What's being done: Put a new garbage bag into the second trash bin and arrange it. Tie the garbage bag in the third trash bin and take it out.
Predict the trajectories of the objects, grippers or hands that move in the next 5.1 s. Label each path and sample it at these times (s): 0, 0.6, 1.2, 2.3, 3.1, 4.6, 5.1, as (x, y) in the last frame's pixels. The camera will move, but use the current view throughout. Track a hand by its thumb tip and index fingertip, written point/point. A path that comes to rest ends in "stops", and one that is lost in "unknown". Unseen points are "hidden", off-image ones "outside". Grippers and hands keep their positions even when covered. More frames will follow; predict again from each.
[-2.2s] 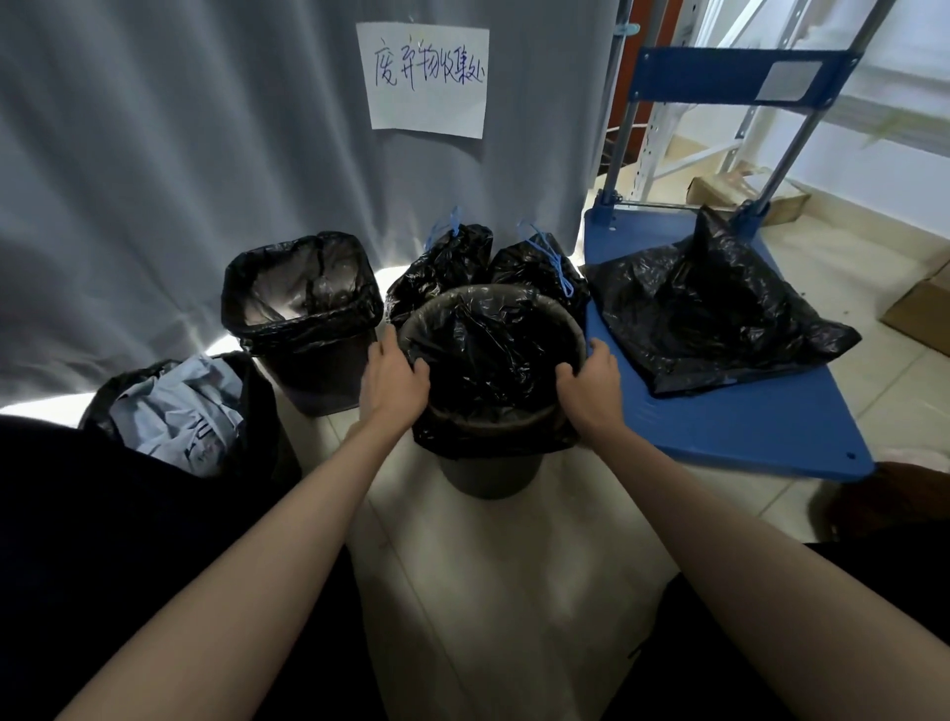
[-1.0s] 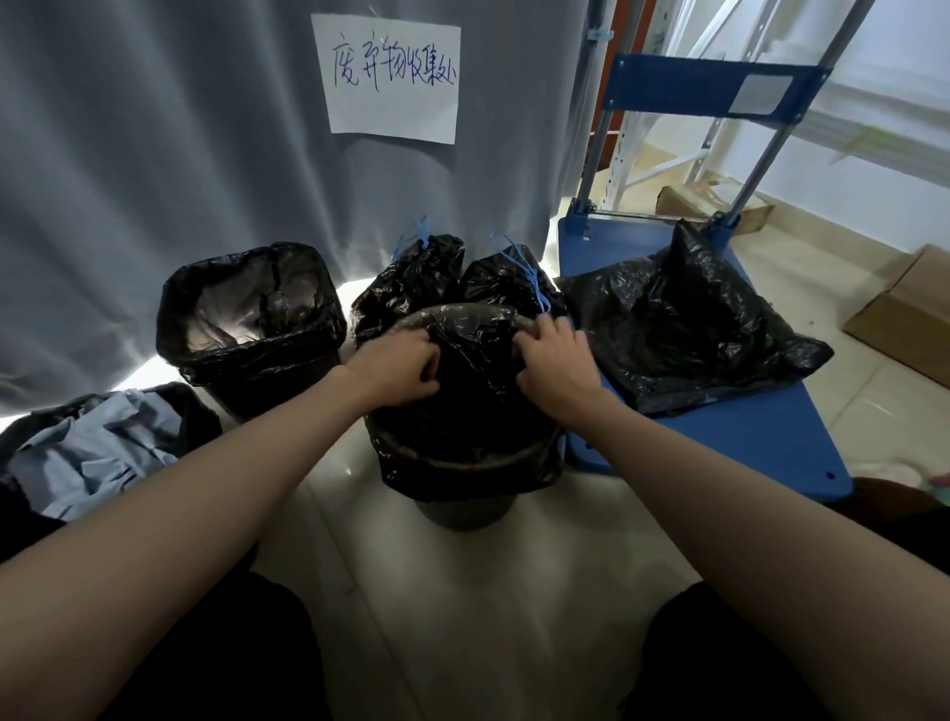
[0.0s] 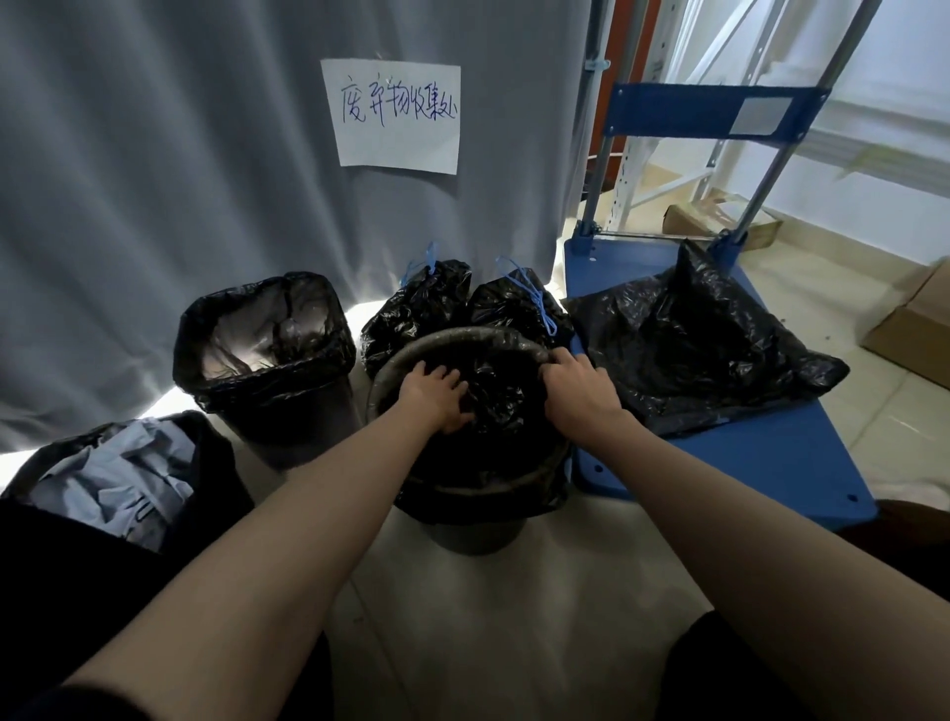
round grey trash bin: (471, 449) (471, 449) (471, 449) (470, 447) (468, 408) (46, 313) (101, 383)
black bin liner: (469, 421) (473, 421) (471, 419) (469, 414) (468, 371) (35, 298) (92, 373)
left hand: (470, 410)/(461, 375) (457, 431)/(432, 416) (493, 441)/(481, 427) (385, 407)/(372, 379) (364, 364)/(347, 337) outside outside
right hand: (557, 390)/(548, 381) (517, 428)/(523, 425) (506, 402)/(515, 410) (546, 418)/(563, 394) (564, 385)/(588, 352) (138, 294)/(129, 230) (143, 346)/(158, 310)

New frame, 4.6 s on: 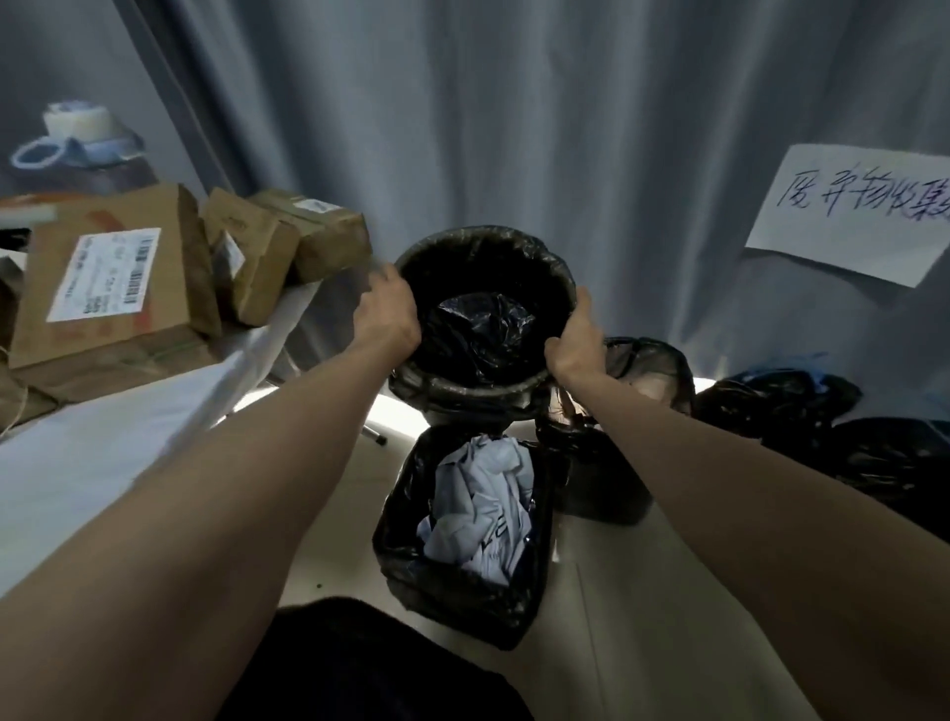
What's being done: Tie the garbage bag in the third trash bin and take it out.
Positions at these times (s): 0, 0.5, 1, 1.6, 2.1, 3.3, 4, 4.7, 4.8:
round grey trash bin: (481, 330) (467, 380) (468, 384) (465, 406) stops
black bin liner: (481, 318) (467, 372) (468, 379) (463, 387) stops
rectangular black trash bin: (469, 538) (469, 538) (469, 538) (469, 553) (556, 597) (813, 673) (800, 665) stops
black garbage bag with blue drawstring, holding pale cloth: (472, 517) (472, 517) (472, 517) (472, 540) (566, 594) (870, 667) (886, 679) stops
left hand: (404, 322)/(388, 280) (401, 372)/(391, 350) (430, 366)/(416, 339) (429, 510)/(417, 489) (486, 537)/(480, 515) (775, 516)/(797, 510) (808, 546)/(802, 534) (837, 524)/(857, 513) (841, 535)/(854, 528)
right hand: (563, 344)/(575, 289) (520, 372)/(538, 344) (512, 399)/(520, 369) (528, 552)/(540, 521) (620, 592)/(636, 549) outside outside outside outside

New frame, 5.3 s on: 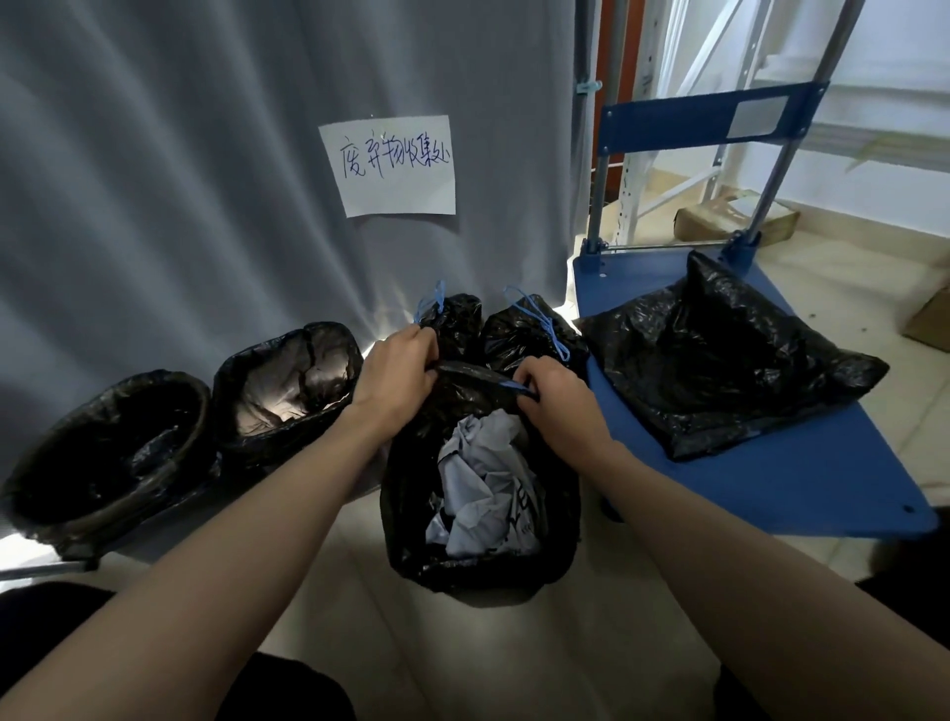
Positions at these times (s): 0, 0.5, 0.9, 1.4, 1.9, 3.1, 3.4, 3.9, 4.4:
left hand: (429, 369)/(431, 359) (380, 404)/(371, 402) (392, 462)/(382, 435) (397, 467)/(388, 452) (396, 484)/(398, 427) (453, 580)/(438, 534) (435, 522)/(440, 492) (421, 454)/(422, 448) (392, 451)/(379, 439)
right hand: (521, 394)/(519, 386) (540, 393)/(549, 393) (551, 466)/(575, 441) (560, 490)/(574, 489) (541, 472)/(551, 437) (537, 479)/(524, 482) (552, 446)/(549, 454) (571, 457)/(553, 417) (559, 423)/(557, 422)

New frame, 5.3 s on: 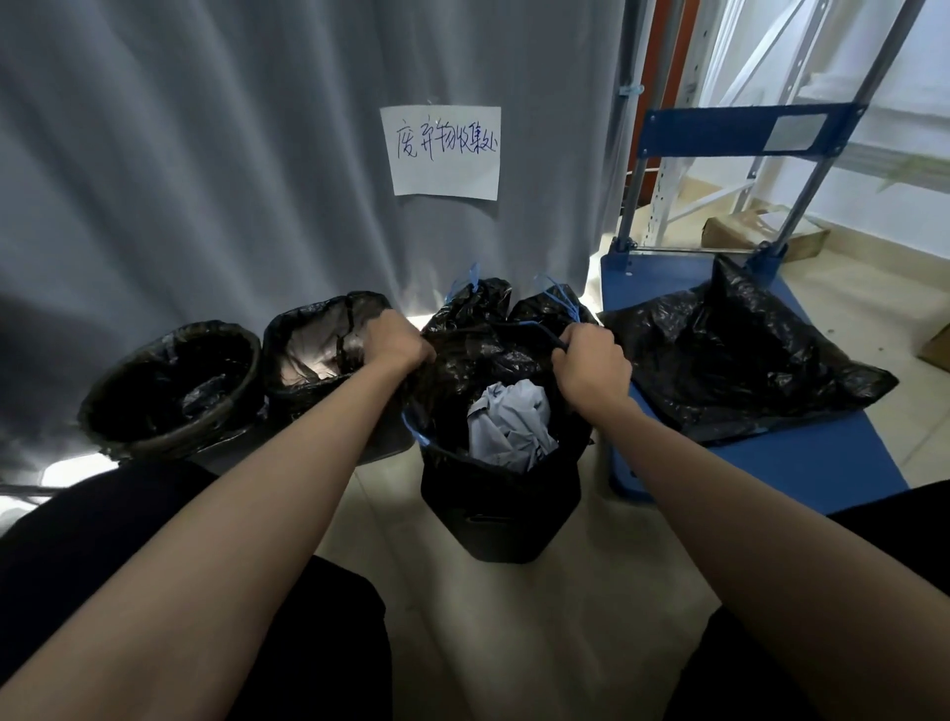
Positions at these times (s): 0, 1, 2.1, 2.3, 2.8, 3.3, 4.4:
left hand: (436, 357)/(416, 340) (557, 319)/(562, 306) (555, 269)/(554, 268) (540, 314)/(547, 280) (498, 327)/(502, 321) (504, 356)/(504, 326) (522, 322)/(523, 319)
right hand: (567, 349)/(568, 354) (591, 358)/(598, 349) (535, 317)/(544, 315) (548, 312)/(548, 314) (565, 303)/(560, 311) (541, 300)/(540, 306) (537, 356)/(542, 355)

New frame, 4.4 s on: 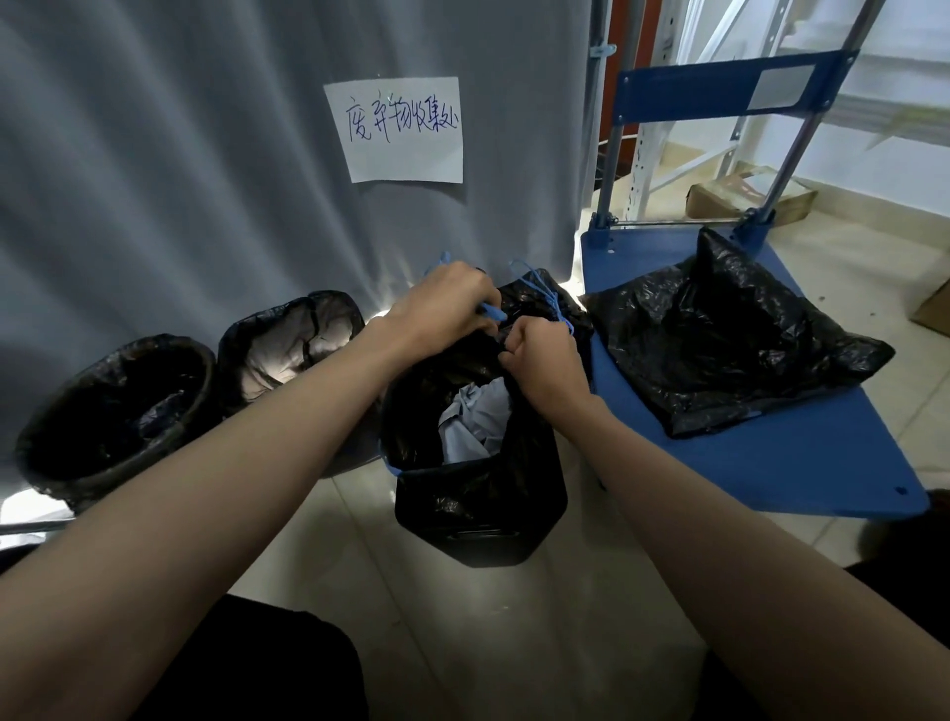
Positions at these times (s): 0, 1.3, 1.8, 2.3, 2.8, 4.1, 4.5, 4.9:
black garbage bag with blue drawstring, holding pale cloth: (472, 425) (462, 448) (466, 440) (466, 436) (461, 440) (462, 436) (467, 436) (470, 437)
left hand: (489, 322)/(490, 319) (437, 402)/(425, 388) (417, 420)/(405, 411) (414, 440)/(390, 423) (465, 385)/(464, 377) (448, 397)/(450, 366) (454, 405)/(453, 395) (448, 422)/(443, 416)
right hand: (510, 357)/(514, 357) (438, 390)/(447, 411) (445, 379)/(452, 388) (451, 312)/(459, 326) (457, 291)/(447, 318) (459, 392)/(461, 394) (463, 383)/(462, 378) (480, 357)/(476, 376)

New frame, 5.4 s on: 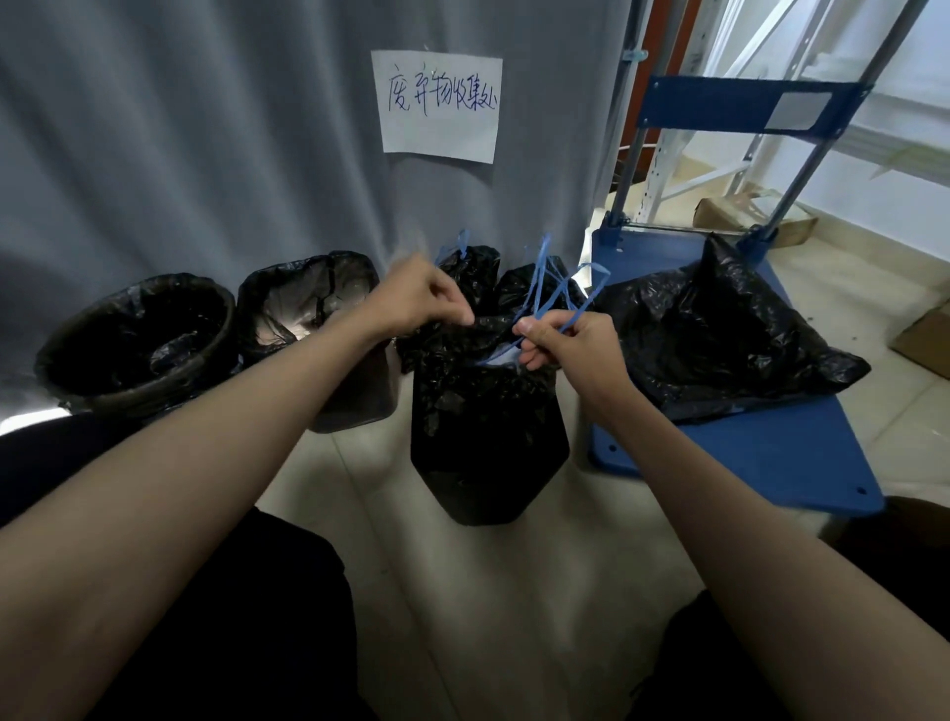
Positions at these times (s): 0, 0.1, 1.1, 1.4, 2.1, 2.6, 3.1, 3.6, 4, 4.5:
black garbage bag with blue drawstring, holding pale cloth: (484, 387) (484, 386) (483, 367) (473, 362) (466, 353) stops
left hand: (474, 324)/(469, 312) (494, 311)/(486, 290) (475, 292)/(459, 298) (465, 293)/(448, 295) (460, 286)/(454, 285) (465, 274)/(463, 272) (490, 291)/(484, 280) (480, 287)/(461, 277) (485, 291)/(470, 277) (462, 276)/(464, 260)
right hand: (525, 321)/(522, 339) (522, 329)/(522, 348) (573, 276)/(560, 309) (534, 269)/(526, 295) (497, 266)/(487, 267) (511, 266)/(496, 271) (485, 295)/(477, 312) (478, 268)/(490, 252) (503, 245)/(506, 247) (536, 261)/(526, 272)

